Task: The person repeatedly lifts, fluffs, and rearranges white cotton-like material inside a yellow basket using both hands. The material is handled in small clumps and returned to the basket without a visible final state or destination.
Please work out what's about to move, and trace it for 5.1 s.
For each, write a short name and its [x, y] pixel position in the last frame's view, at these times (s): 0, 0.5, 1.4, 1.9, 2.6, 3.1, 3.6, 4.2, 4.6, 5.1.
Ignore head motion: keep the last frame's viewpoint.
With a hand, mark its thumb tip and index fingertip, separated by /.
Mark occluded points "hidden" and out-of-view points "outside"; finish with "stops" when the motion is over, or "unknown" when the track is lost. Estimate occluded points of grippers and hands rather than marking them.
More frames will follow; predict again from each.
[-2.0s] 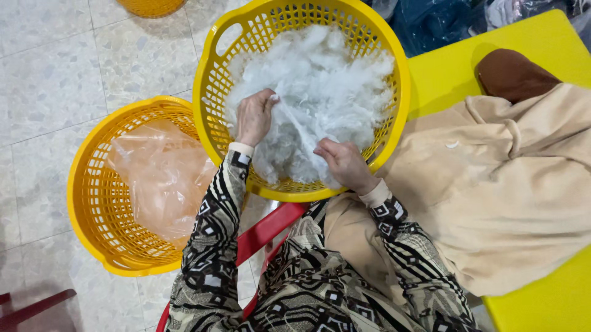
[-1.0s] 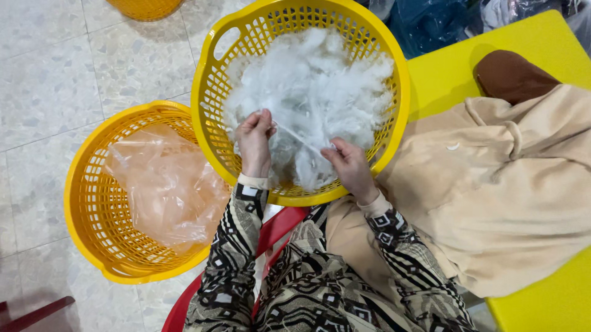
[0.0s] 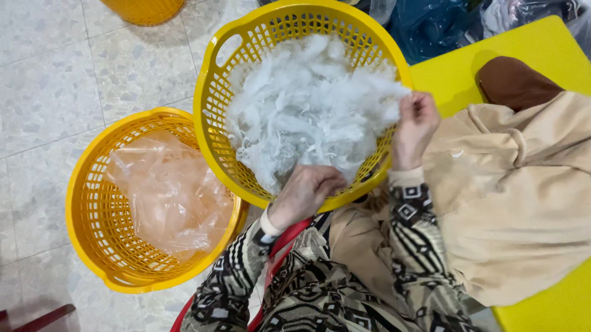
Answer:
white cotton-like stuffing: [309, 111] [306, 101] [310, 99] [308, 95] [298, 93] [297, 107] [295, 103] [307, 108] [305, 99] [302, 99]
left hand: [335, 176]/[339, 176] [312, 161]/[293, 152] [291, 111]/[276, 88] [277, 133]/[283, 138] [286, 127]/[288, 131] [283, 120]/[285, 124] [291, 130]/[293, 130] [194, 99]/[204, 105] [322, 138]/[319, 129] [304, 131]/[304, 125]
right hand: [397, 100]/[399, 105] [364, 123]/[369, 109] [306, 175]/[318, 174] [320, 155]/[318, 152] [330, 78]/[351, 38] [319, 121]/[320, 101] [308, 142]/[312, 135] [364, 139]/[369, 138] [340, 138]/[347, 131] [325, 142]/[332, 125]

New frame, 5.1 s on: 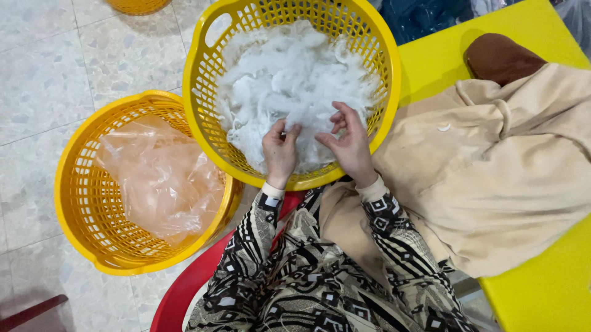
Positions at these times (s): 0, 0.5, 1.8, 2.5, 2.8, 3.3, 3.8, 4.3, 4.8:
white cotton-like stuffing: [295, 94] [296, 102] [295, 105] [300, 101] [300, 105] [300, 105] [295, 109] [301, 106] [302, 110]
left hand: [298, 126]/[298, 120] [245, 151]/[248, 144] [280, 151]/[281, 143] [301, 130]/[298, 127] [288, 123]/[287, 123] [262, 146]/[266, 142] [198, 168]/[200, 163] [269, 150]/[268, 142] [218, 149]/[216, 140]
right hand: [319, 137]/[326, 119] [350, 94]/[353, 96] [351, 99]/[360, 72] [321, 146]/[325, 149] [315, 143]/[321, 139] [335, 120]/[337, 118] [368, 93]/[366, 75] [309, 145]/[310, 108] [316, 154]/[311, 152]

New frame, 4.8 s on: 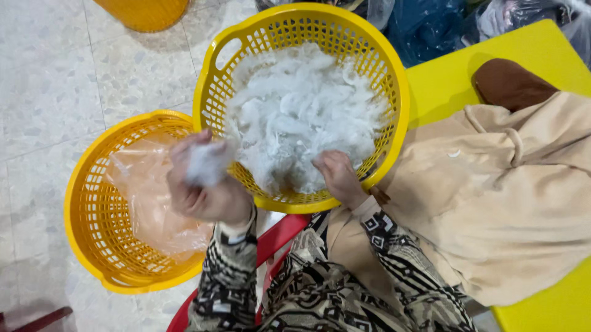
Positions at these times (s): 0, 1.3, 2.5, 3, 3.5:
white cotton-like stuffing: [304, 115] [303, 113] [302, 103] [304, 105] [305, 112]
left hand: [221, 154]/[219, 145] [233, 123]/[233, 125] [294, 157]/[282, 133] [298, 159]/[301, 155] [258, 169]/[259, 165]
right hand: [318, 159]/[314, 156] [360, 136]/[359, 136] [307, 155]/[312, 137] [340, 126]/[339, 124] [394, 100]/[394, 97]

